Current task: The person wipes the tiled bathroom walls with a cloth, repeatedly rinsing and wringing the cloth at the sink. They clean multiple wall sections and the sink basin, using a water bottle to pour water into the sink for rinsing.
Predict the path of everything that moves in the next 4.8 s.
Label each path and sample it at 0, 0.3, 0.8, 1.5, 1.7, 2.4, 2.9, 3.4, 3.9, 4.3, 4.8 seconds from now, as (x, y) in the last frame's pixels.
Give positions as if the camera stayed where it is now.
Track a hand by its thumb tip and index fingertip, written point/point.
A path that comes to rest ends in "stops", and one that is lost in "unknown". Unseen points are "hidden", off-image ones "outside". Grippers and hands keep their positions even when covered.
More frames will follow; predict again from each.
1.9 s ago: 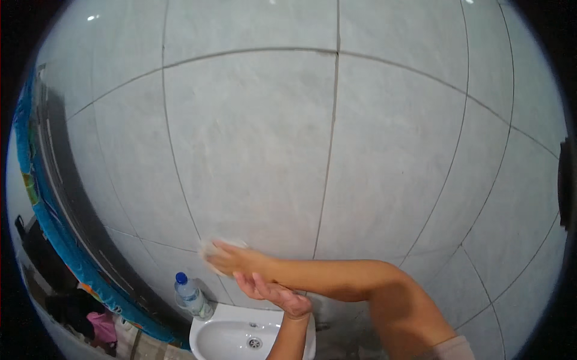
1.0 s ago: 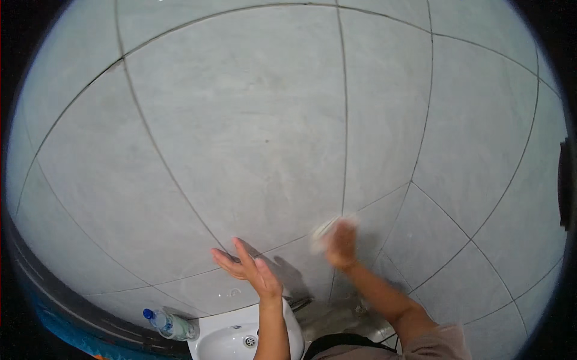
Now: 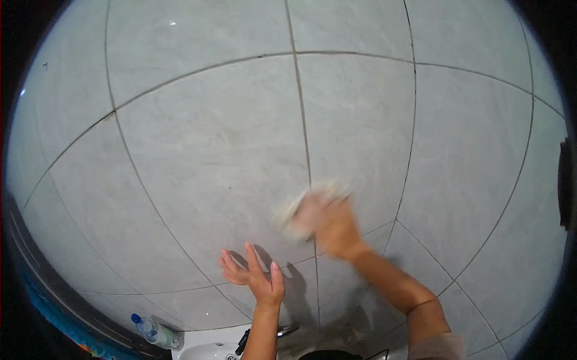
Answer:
white cleaning cloth: (308, 209) (211, 184) (400, 110) (309, 245) (384, 193) (281, 253) (326, 252) (225, 295) (217, 291) (157, 258) (110, 200)
right hand: (319, 219)/(304, 204) (232, 195)/(210, 185) (387, 132)/(398, 111) (324, 260)/(312, 248) (362, 205)/(380, 184) (285, 271)/(271, 264) (319, 263)/(335, 249) (228, 306)/(215, 295) (224, 296)/(203, 286) (163, 274)/(146, 261) (118, 220)/(100, 200)

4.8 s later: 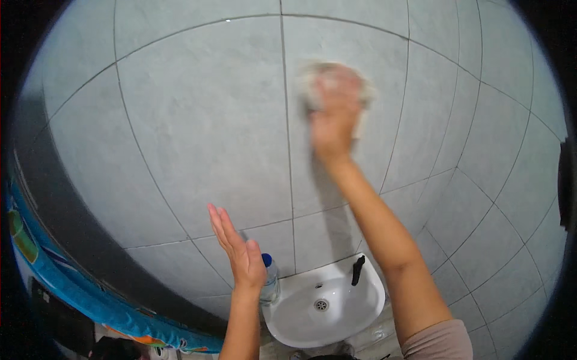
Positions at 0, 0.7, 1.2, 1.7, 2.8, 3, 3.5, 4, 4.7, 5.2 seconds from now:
white cleaning cloth: (335, 92) (124, 83) (298, 175) (352, 213) (386, 160) (429, 181) (452, 249) (480, 186) (523, 166) (541, 221)
left hand: (251, 238)/(217, 208) (177, 215)/(162, 190) (224, 246)/(213, 208) (323, 263)/(309, 233) (380, 208)/(371, 183) (383, 206)/(375, 181) (406, 202)/(391, 180) (477, 206)/(469, 188) (513, 193)/(509, 171) (523, 230)/(527, 211)
right hand: (317, 118)/(313, 89) (135, 104)/(118, 87) (287, 193)/(276, 180) (347, 228)/(346, 214) (388, 179)/(386, 161) (417, 187)/(427, 179) (454, 248)/(452, 245) (480, 193)/(478, 182) (544, 160)/(544, 148) (539, 230)/(543, 222)

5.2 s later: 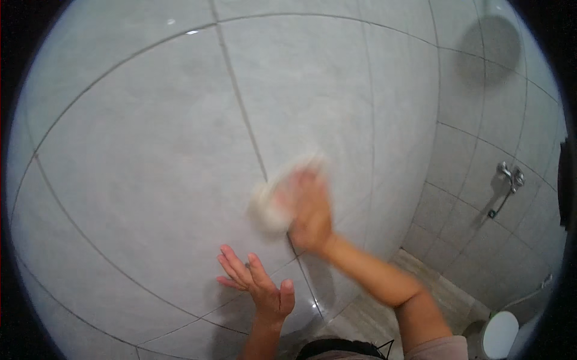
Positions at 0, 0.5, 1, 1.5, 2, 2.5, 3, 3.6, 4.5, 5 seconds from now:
white cleaning cloth: (287, 194) (325, 213) (369, 144) (394, 118) (420, 67) (435, 36) (430, 132) (437, 116) (420, 284) outside
left hand: (292, 279)/(252, 249) (342, 254)/(315, 230) (388, 201)/(363, 182) (398, 186)/(378, 165) (405, 167)/(390, 147) (427, 143)/(418, 124) (422, 159)/(419, 142) (405, 173)/(396, 166) (429, 293)/(411, 308) outside
right hand: (301, 209)/(292, 192) (336, 226)/(328, 208) (379, 161)/(373, 144) (398, 131)/(397, 116) (417, 79)/(420, 65) (435, 44)/(434, 35) (429, 136)/(432, 124) (433, 126)/(435, 116) (418, 276)/(409, 283) outside

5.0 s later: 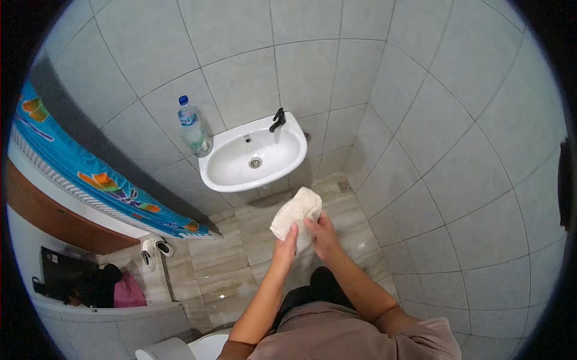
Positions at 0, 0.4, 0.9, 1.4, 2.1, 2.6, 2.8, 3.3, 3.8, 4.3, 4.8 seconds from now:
white cleaning cloth: (297, 214) (266, 172) (270, 158) (273, 158) (282, 157) (277, 157) (272, 158) (273, 157) (282, 169) (268, 159) (259, 159)
black faucet lever: (280, 115) (280, 115) (280, 115) (287, 121) (293, 126) (298, 133) (298, 133) (298, 133) (292, 127) (282, 119) (282, 119)
left hand: (293, 224)/(294, 216) (265, 170)/(261, 163) (277, 160)/(279, 164) (276, 153)/(280, 156) (283, 151)/(287, 153) (278, 155)/(284, 159) (277, 153)/(282, 158) (282, 154)/(288, 158) (284, 162)/(289, 166) (270, 156)/(272, 158) (260, 166)/(263, 165)
right hand: (306, 218)/(306, 205) (285, 174)/(281, 165) (274, 170)/(273, 169) (285, 127)/(291, 127) (292, 127)/(294, 126) (275, 161)/(281, 156) (272, 162)/(276, 159) (277, 152)/(279, 155) (292, 132)/(297, 129) (284, 145)/(287, 146) (260, 149)/(264, 147)

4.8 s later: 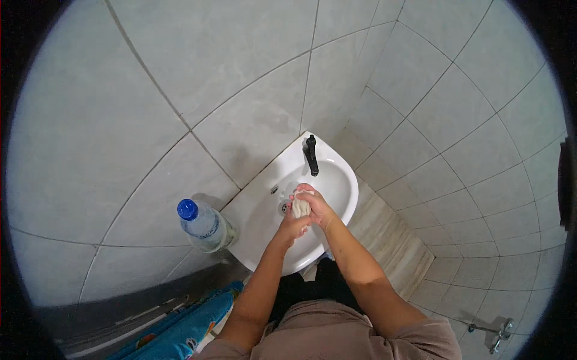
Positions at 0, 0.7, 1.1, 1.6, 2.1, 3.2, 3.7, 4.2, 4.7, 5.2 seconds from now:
white cleaning cloth: (301, 206) (299, 213) (292, 211) (283, 209) (309, 207) (283, 217) (298, 208) (436, 165) (466, 171) (478, 157)
left hand: (312, 216)/(306, 209) (311, 215)/(305, 205) (306, 227)/(302, 221) (289, 217)/(292, 216) (313, 215)/(313, 220) (290, 228)/(281, 219) (299, 212)/(294, 203) (437, 172)/(430, 163) (464, 166)/(462, 161) (480, 145)/(478, 147)
right hand: (297, 194)/(297, 188) (287, 185)/(289, 198) (283, 202)/(287, 210) (281, 197)/(276, 195) (301, 176)/(304, 189) (299, 206)/(298, 196) (329, 196)/(330, 186) (440, 175)/(439, 166) (469, 176)/(474, 175) (488, 161)/(491, 159)

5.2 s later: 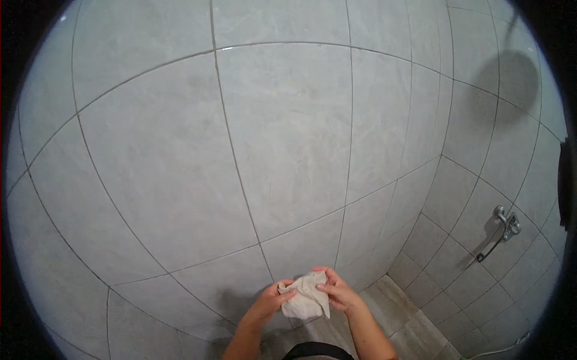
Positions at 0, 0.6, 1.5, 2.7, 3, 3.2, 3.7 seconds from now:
white cleaning cloth: (305, 297) (327, 241) (313, 253) (322, 238) (211, 210) (176, 142) (206, 206)
left hand: (291, 287)/(292, 281) (325, 265)/(327, 244) (308, 252)/(314, 248) (307, 285)/(305, 262) (211, 255)/(184, 228) (202, 243)/(175, 218) (209, 244)/(181, 223)
right hand: (316, 286)/(315, 268) (341, 242)/(328, 231) (333, 246)/(337, 231) (286, 253)/(310, 237) (208, 240)/(198, 221) (189, 168)/(160, 145) (217, 219)/(197, 199)

